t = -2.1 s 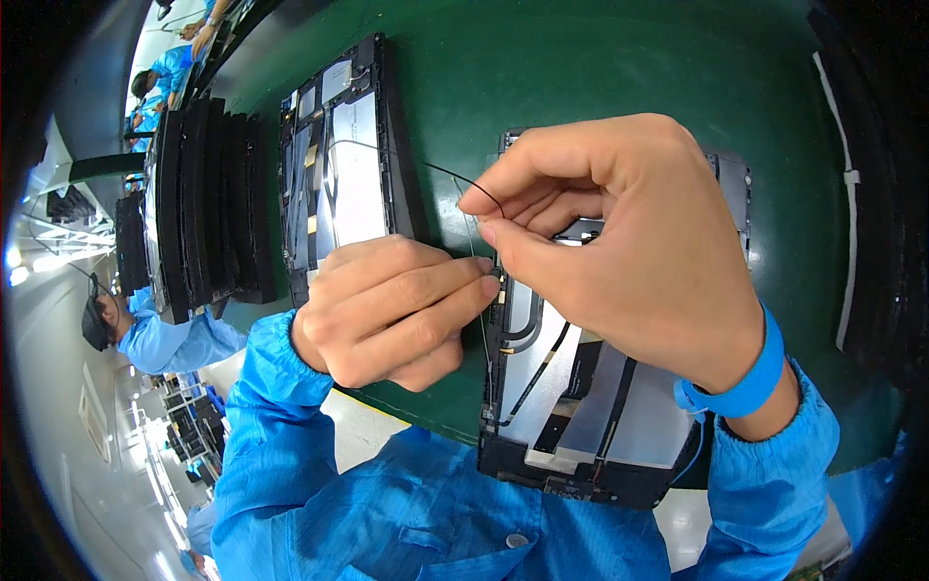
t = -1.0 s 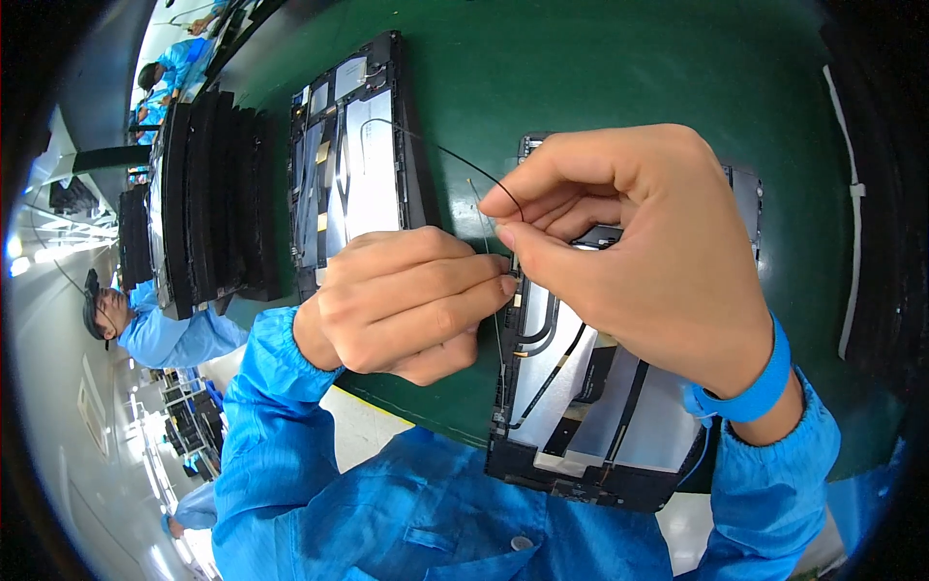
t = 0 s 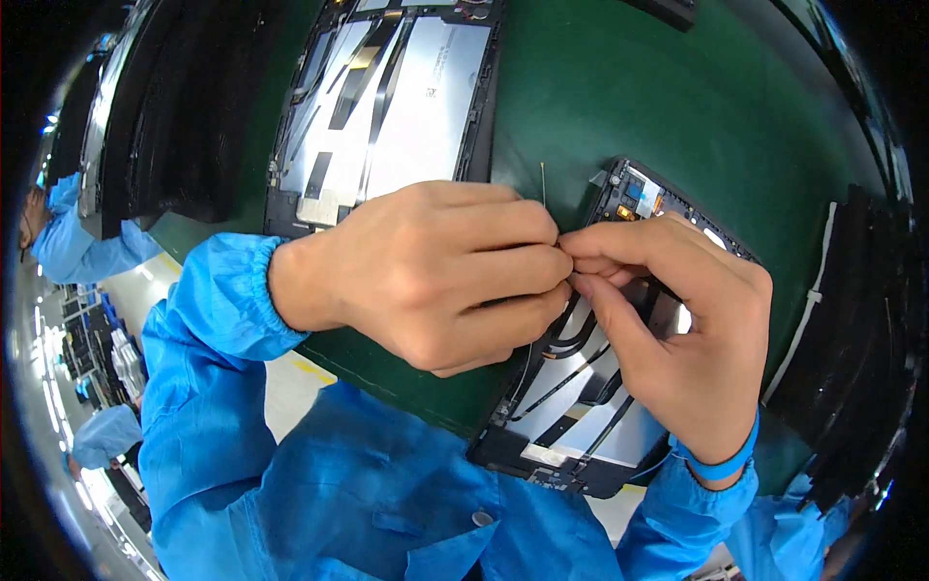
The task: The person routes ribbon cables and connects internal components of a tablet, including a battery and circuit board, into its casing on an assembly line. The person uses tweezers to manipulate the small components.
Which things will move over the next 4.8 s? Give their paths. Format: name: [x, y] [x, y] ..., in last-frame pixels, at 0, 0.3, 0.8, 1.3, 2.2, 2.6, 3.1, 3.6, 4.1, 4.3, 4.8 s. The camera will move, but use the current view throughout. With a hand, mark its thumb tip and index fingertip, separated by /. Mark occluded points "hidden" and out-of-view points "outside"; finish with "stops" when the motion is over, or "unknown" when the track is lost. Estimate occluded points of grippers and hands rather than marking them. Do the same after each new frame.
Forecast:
open tablet chassis with ribbon cables: [602, 349] [584, 361] [583, 353] [599, 341] [583, 337] [584, 332] [582, 332] [590, 331] stops
thin black antenna cable: [569, 261] [575, 227] [591, 129] [591, 126] [749, 221] [735, 208] [737, 206] [716, 142] [718, 126] [720, 124] [724, 131]
left hand: [522, 301]/[545, 276] [522, 294]/[543, 267] [507, 296]/[549, 270] [508, 240]/[543, 223] [491, 304]/[543, 273] [491, 310]/[529, 276] [492, 309]/[532, 278] [493, 305]/[536, 274] stops
right hand: [604, 275]/[587, 244] [598, 276]/[590, 219] [598, 289]/[603, 232] [624, 182]/[648, 158] [634, 226]/[656, 196] [640, 206]/[665, 151] [639, 201]/[667, 133] [636, 202]/[661, 135] [631, 205]/[657, 138] [633, 200]/[659, 135] [634, 201]/[665, 143]

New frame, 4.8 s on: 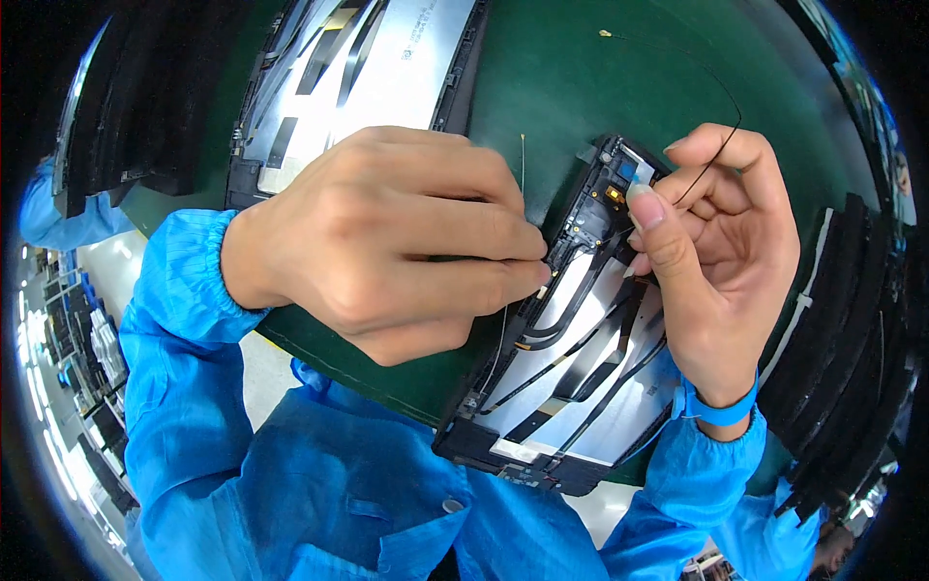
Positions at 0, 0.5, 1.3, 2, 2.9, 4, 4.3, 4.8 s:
open tablet chassis with ribbon cables: [578, 328] [579, 324] [581, 327] [589, 327] [595, 337] [585, 344] [583, 345] [592, 364]
thin black antenna cable: [737, 125] [735, 120] [735, 122] [734, 150] [689, 140] [674, 141] [706, 170] [682, 190]
left hand: [467, 288]/[526, 262] [474, 282]/[531, 260] [487, 294]/[526, 265] [475, 284]/[521, 262] [472, 285]/[520, 261] [474, 259]/[544, 248] [492, 250]/[558, 231] [585, 274]/[565, 253]
right hand: [633, 189]/[671, 130] [629, 187]/[671, 141] [628, 190]/[669, 145] [632, 206]/[679, 168] [619, 201]/[650, 145] [614, 189]/[624, 179] [627, 214]/[640, 201] [660, 203]/[680, 183]

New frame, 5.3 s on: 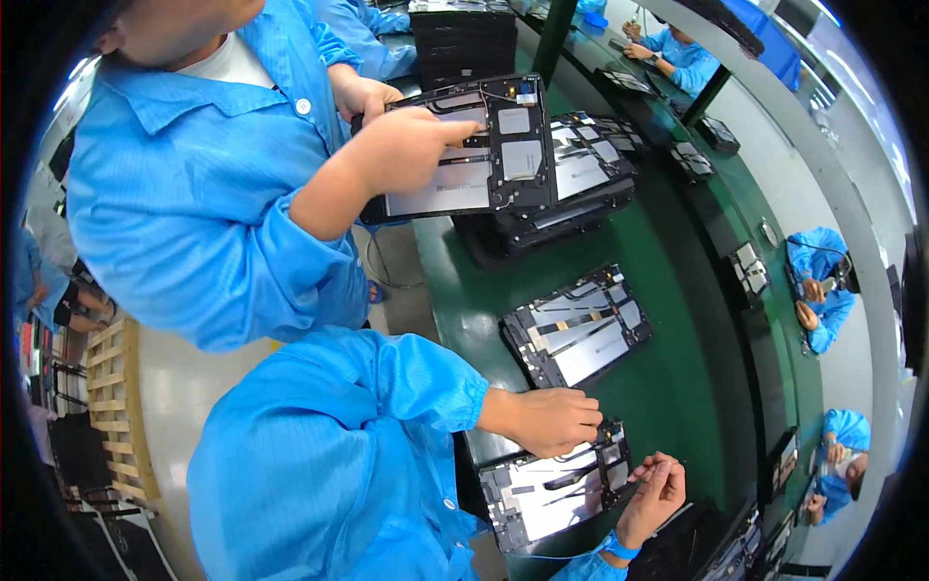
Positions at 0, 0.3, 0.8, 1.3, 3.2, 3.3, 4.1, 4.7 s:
thin black antenna cable: [639, 472] [613, 447] [609, 436] hidden hidden hidden hidden [617, 433]
black tablet chassis with silver panel: [618, 135] [618, 135] [618, 135] hidden [617, 115] [610, 121] [537, 126] [546, 144]
left hand: [572, 445]/[577, 438] [578, 437]/[581, 433] [700, 273]/[700, 252] [624, 127]/[623, 116] [585, 83]/[578, 97] [549, 80]/[535, 90] [493, 147]/[498, 123] [534, 326]/[565, 313]
right hand: [664, 459]/[651, 461] [625, 446]/[621, 442] [606, 441]/[608, 436] [585, 444]/[590, 437] [611, 448]/[616, 443] [615, 428]/[618, 423] [604, 429]/[605, 423] [615, 435]/[616, 431]

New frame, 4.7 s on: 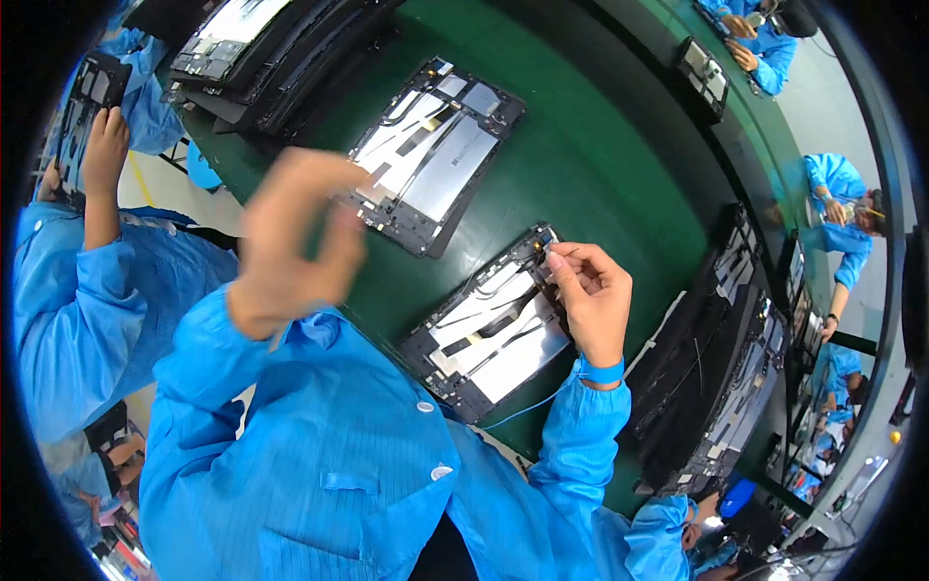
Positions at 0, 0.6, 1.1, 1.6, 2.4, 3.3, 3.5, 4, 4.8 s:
thin black antenna cable: [550, 251] [579, 269] [571, 271] [567, 246] [581, 280] [575, 280] [572, 273] [531, 267] [541, 280]
left hand: [335, 202]/[354, 166] [483, 284]/[511, 272] [504, 279]/[528, 264] [552, 259]/[559, 246] [493, 234]/[509, 229] [485, 235]/[510, 228] [498, 248]/[520, 244] [509, 257]/[525, 255] [503, 242]/[525, 237]
right hand: [548, 256]/[548, 249] [602, 259]/[593, 257] [588, 260]/[582, 257] [573, 240]/[567, 228] [584, 284]/[595, 264] [579, 287]/[587, 266] [570, 287]/[576, 270] [534, 276]/[542, 274] [574, 294]/[577, 291]

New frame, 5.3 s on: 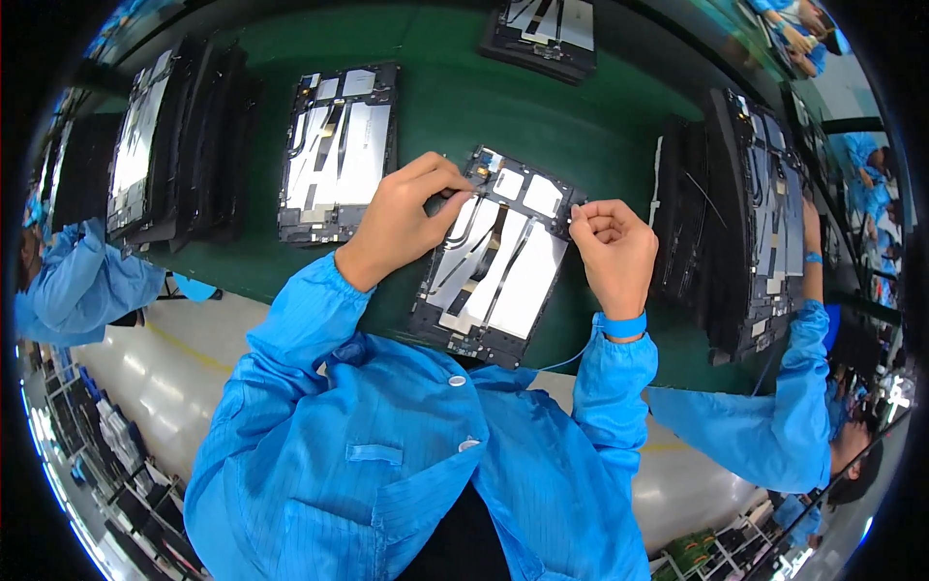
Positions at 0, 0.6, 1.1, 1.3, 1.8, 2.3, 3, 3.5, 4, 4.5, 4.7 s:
left hand: [463, 201]/[470, 187] [433, 215]/[453, 205] [434, 220]/[455, 205] [451, 226]/[464, 202] [466, 230]/[473, 197] [465, 232]/[475, 203] [465, 225]/[492, 200] [464, 220]/[485, 202] [440, 225]/[467, 208] [455, 224]/[469, 197] [459, 224]/[471, 197]
right hand: [574, 216]/[581, 217] [571, 220]/[576, 220] [568, 246]/[577, 246] [565, 253]/[574, 253] [571, 263]/[581, 262] [580, 241]/[590, 241] [570, 264]/[580, 262] [573, 270]/[583, 268] [566, 265]/[575, 267] [548, 285]/[558, 285] [549, 293]/[559, 291]

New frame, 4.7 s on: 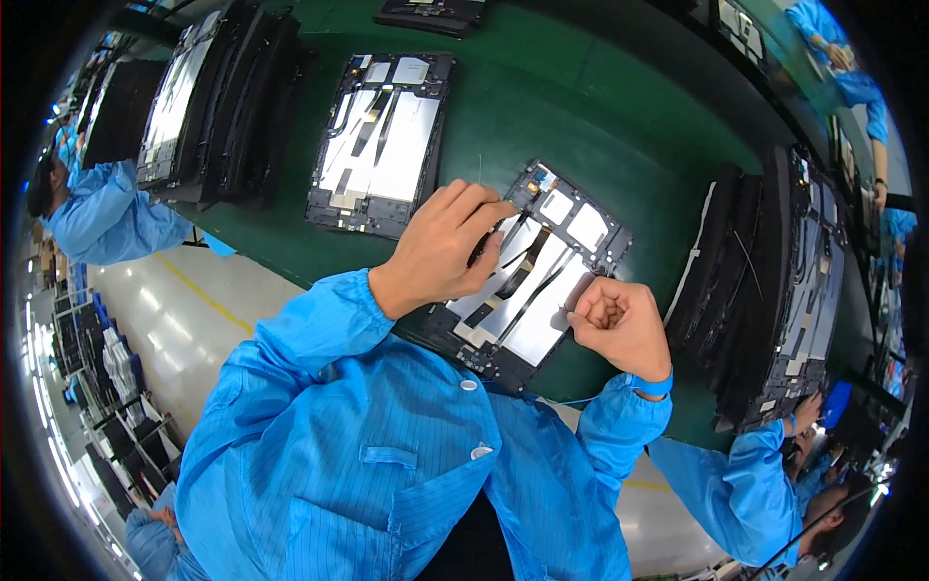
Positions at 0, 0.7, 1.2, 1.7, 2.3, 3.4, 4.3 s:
left hand: [492, 235]/[509, 210] [522, 246]/[512, 208] [504, 236]/[519, 183] [496, 260]/[538, 250] [488, 260]/[512, 243] [493, 247]/[509, 208] [494, 248]/[510, 213]
right hand: [570, 322]/[580, 322] [611, 272]/[619, 276] [602, 289]/[613, 294] [607, 280]/[615, 287] [606, 283]/[614, 287] [583, 303]/[590, 304] [617, 271]/[615, 273]

